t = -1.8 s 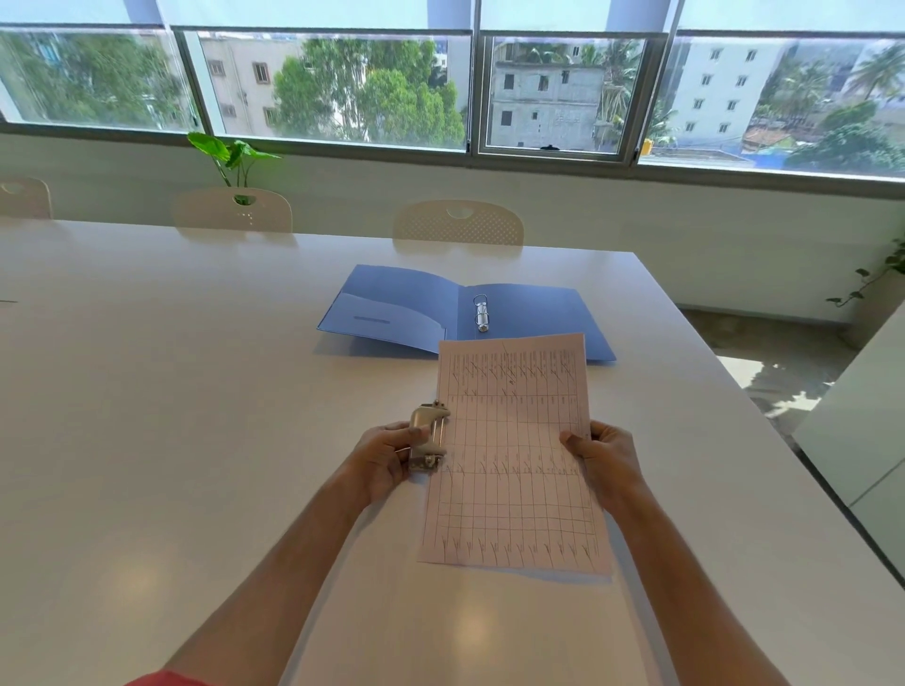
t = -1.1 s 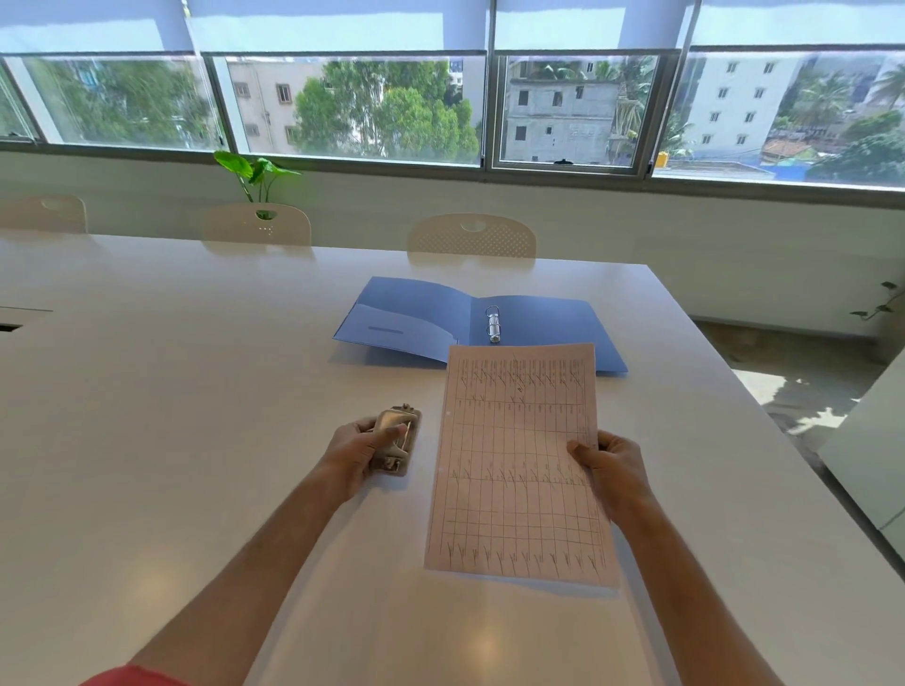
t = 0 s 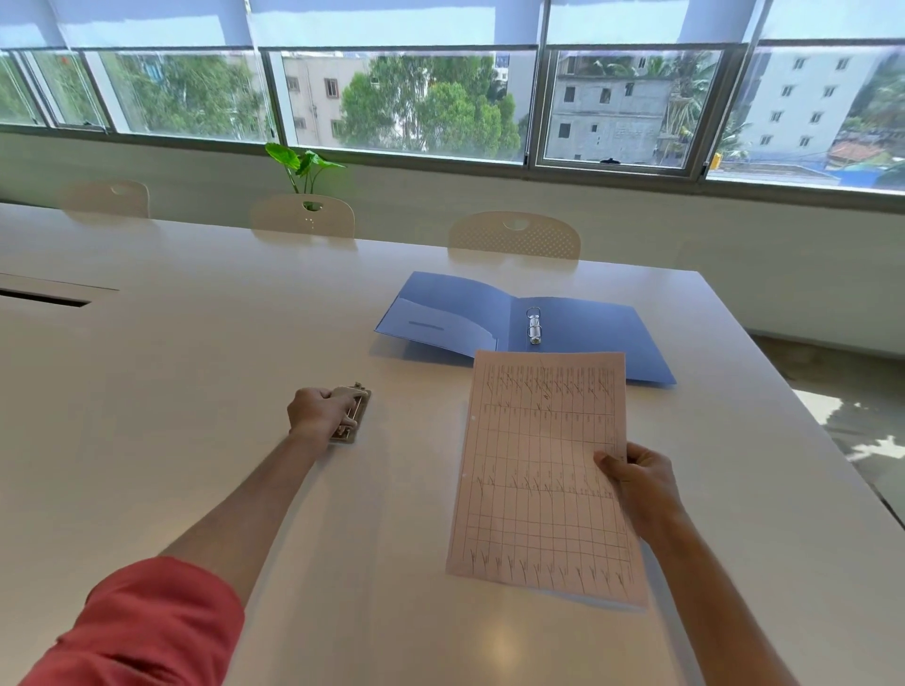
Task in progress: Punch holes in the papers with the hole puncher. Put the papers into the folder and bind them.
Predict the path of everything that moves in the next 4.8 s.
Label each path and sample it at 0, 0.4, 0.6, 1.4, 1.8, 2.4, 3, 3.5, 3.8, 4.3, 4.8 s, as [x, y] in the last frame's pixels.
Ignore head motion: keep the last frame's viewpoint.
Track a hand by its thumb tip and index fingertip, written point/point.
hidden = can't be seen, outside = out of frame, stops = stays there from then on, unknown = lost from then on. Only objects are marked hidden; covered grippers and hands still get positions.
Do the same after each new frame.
stack of printed papers: [547, 471] [548, 470] [550, 470] [581, 423] [602, 394] [638, 403] [758, 500] [799, 593] [806, 597] [765, 563] [765, 563]
left hand: [352, 403]/[351, 407] [360, 398]/[350, 416] [363, 387]/[343, 377] [525, 393]/[533, 396] [532, 376]/[549, 383] [561, 384]/[570, 382] [663, 464]/[662, 465] [709, 532]/[696, 531] [675, 504]/[665, 517] [520, 382]/[525, 389] [429, 319]/[425, 325]
right hand: [599, 457]/[590, 450] [602, 460]/[593, 453] [605, 460]/[596, 453] [650, 427]/[642, 418] [677, 414]/[665, 404] [725, 418]/[711, 409] [848, 471]/[851, 460] [878, 570]/[877, 559] [884, 557]/[898, 571] [839, 511]/[864, 531] [684, 372]/[696, 385]

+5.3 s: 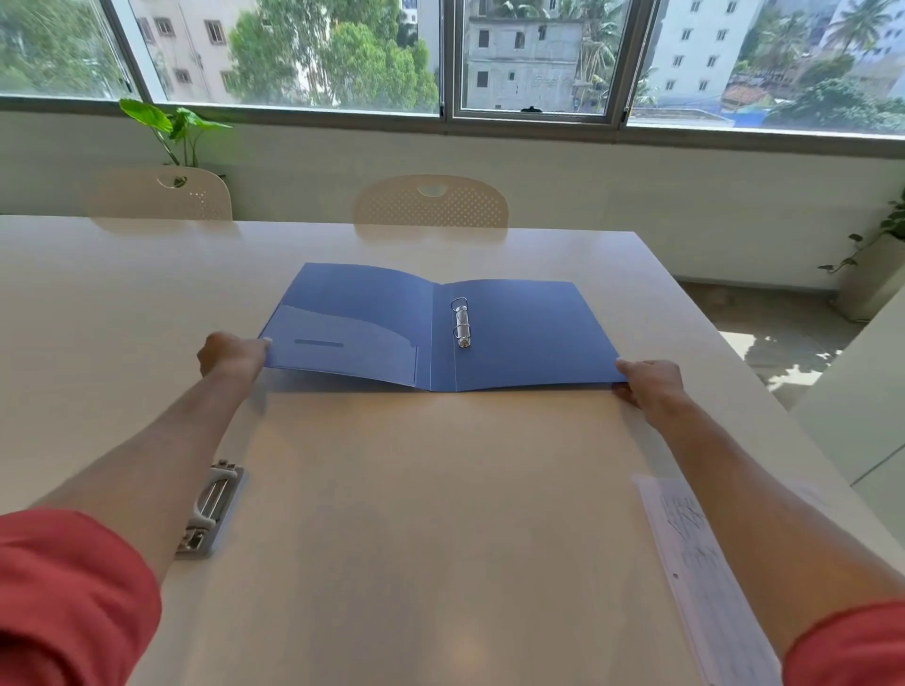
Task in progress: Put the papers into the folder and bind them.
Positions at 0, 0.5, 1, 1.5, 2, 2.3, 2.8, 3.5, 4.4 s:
blue ring binder folder: [445, 332] [443, 333] [441, 359] [412, 482] [397, 598] [403, 620] [407, 595] stops
left hand: [271, 344]/[245, 356] [273, 329]/[268, 318] [230, 333]/[230, 309] [58, 508]/[60, 479] outside outside outside [424, 636]/[435, 611] [422, 614]/[434, 624]
right hand: [612, 364]/[619, 377] [609, 364]/[610, 354] [656, 389]/[653, 375] [725, 550]/[720, 524] outside/[749, 684] outside outside/[793, 680] [464, 633]/[460, 593] [461, 614]/[462, 625]

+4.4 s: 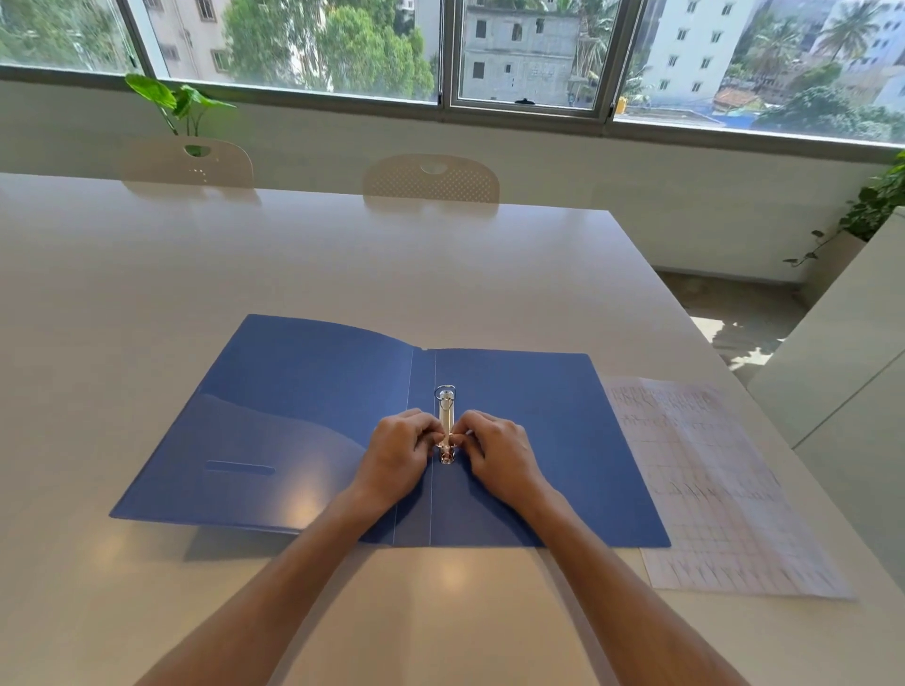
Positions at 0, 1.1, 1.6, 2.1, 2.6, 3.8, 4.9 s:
stack of printed papers: [707, 478] [707, 478] [707, 478] [710, 490] [717, 484] [848, 333] [702, 386]
left hand: [432, 433]/[441, 439] [538, 423]/[543, 404] [682, 454]/[675, 406] [683, 481]/[671, 424] [686, 480]/[675, 423] [711, 316]/[715, 304] [618, 384]/[630, 376]
right hand: [459, 435]/[459, 441] [633, 440]/[636, 421] [728, 494]/[812, 498] [733, 497]/[812, 492] [756, 449]/[760, 486] outside/[885, 412] [720, 416]/[741, 407]

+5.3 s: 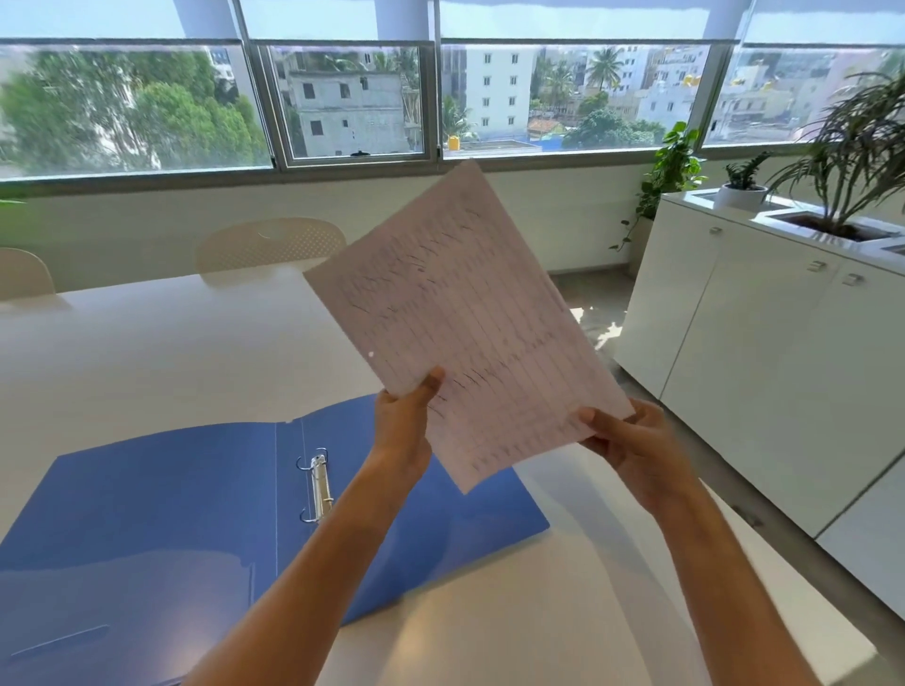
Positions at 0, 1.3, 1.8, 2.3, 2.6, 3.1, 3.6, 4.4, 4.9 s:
stack of printed papers: [470, 332] [518, 414] [508, 404] [479, 350] [454, 347] [425, 387] [393, 438] stops
left hand: [443, 371]/[435, 358] [436, 434]/[438, 441] [416, 426]/[418, 439] [384, 342]/[374, 374] [348, 340]/[344, 349] [320, 431]/[332, 433] [292, 449]/[305, 458] [308, 492]/[314, 483] [313, 492]/[316, 486]
right hand: [579, 417]/[570, 398] [593, 424]/[591, 412] [592, 427]/[591, 413] [524, 314]/[522, 269] [500, 305]/[493, 304] [470, 328]/[464, 333] [434, 370]/[435, 388] [422, 370]/[424, 393] [427, 375]/[428, 396]

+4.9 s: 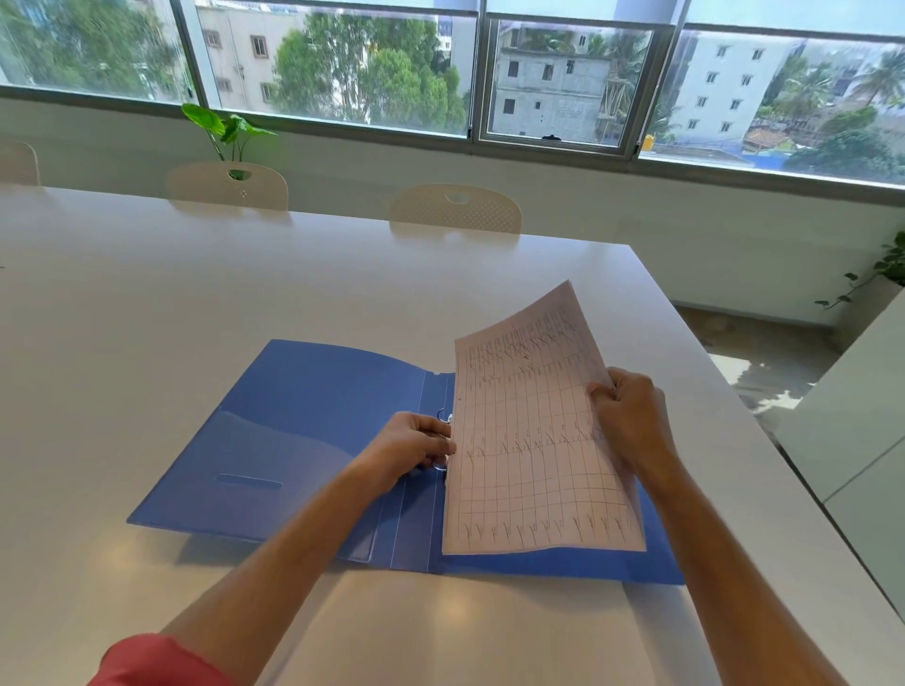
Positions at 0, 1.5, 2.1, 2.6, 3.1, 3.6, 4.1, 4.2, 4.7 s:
stack of printed papers: [534, 431] [543, 442] [536, 433] [528, 428] [535, 434] [547, 441] [548, 456] [549, 459] [543, 470]
left hand: [450, 446]/[451, 442] [463, 447]/[460, 399] [450, 423]/[454, 397] [450, 421]/[452, 399] [456, 427]/[456, 402] [460, 450]/[465, 405] [466, 456]/[465, 415] stops
right hand: [594, 378]/[589, 400] [602, 394]/[597, 415] [593, 384]/[589, 407] [584, 378]/[579, 398] [593, 384]/[585, 402] [598, 389]/[593, 409] [599, 407]/[591, 423] [600, 415]/[594, 434] [591, 443]/[609, 437]

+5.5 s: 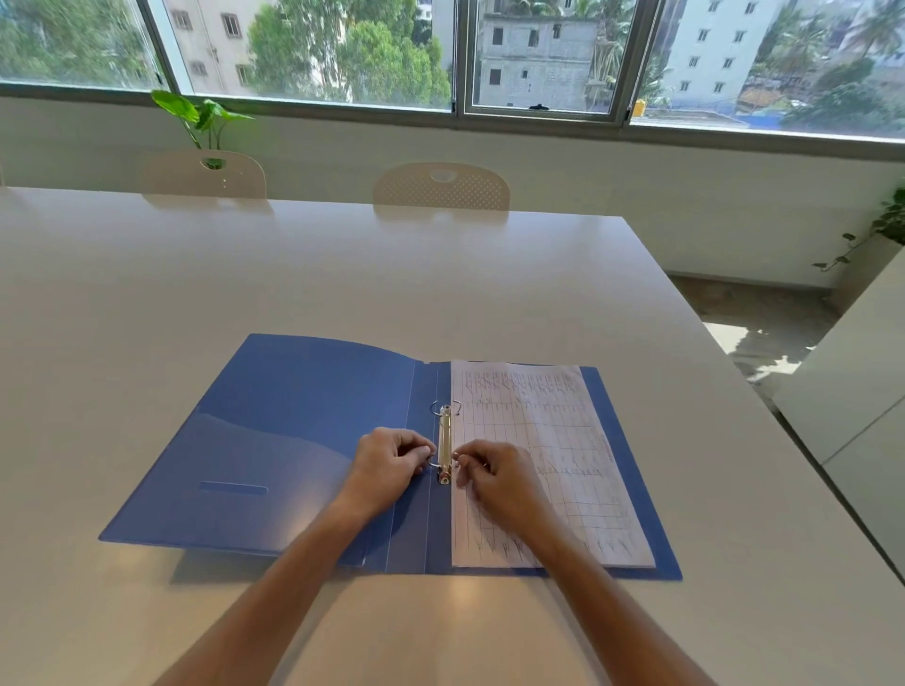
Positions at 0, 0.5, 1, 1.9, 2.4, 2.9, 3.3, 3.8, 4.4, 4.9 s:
stack of printed papers: [537, 458] [537, 458] [537, 458] [537, 458] [537, 458] [537, 458] [537, 458] [527, 467] [513, 471] [478, 464]
left hand: [423, 447]/[436, 450] [421, 454]/[435, 459] [430, 455]/[440, 458] [354, 415]/[360, 415] [436, 445]/[441, 436] [459, 474]/[469, 455] [460, 476]/[470, 456] [459, 475]/[471, 459] [447, 446]/[453, 441] [335, 412]/[332, 389]
right hand: [461, 456]/[447, 460] [463, 456]/[452, 471] [457, 457]/[447, 475] [547, 440]/[554, 423] [546, 515]/[610, 467] [557, 533]/[615, 507] [575, 542]/[646, 529] [580, 541]/[630, 517] [517, 480]/[568, 431] [398, 513]/[432, 473]

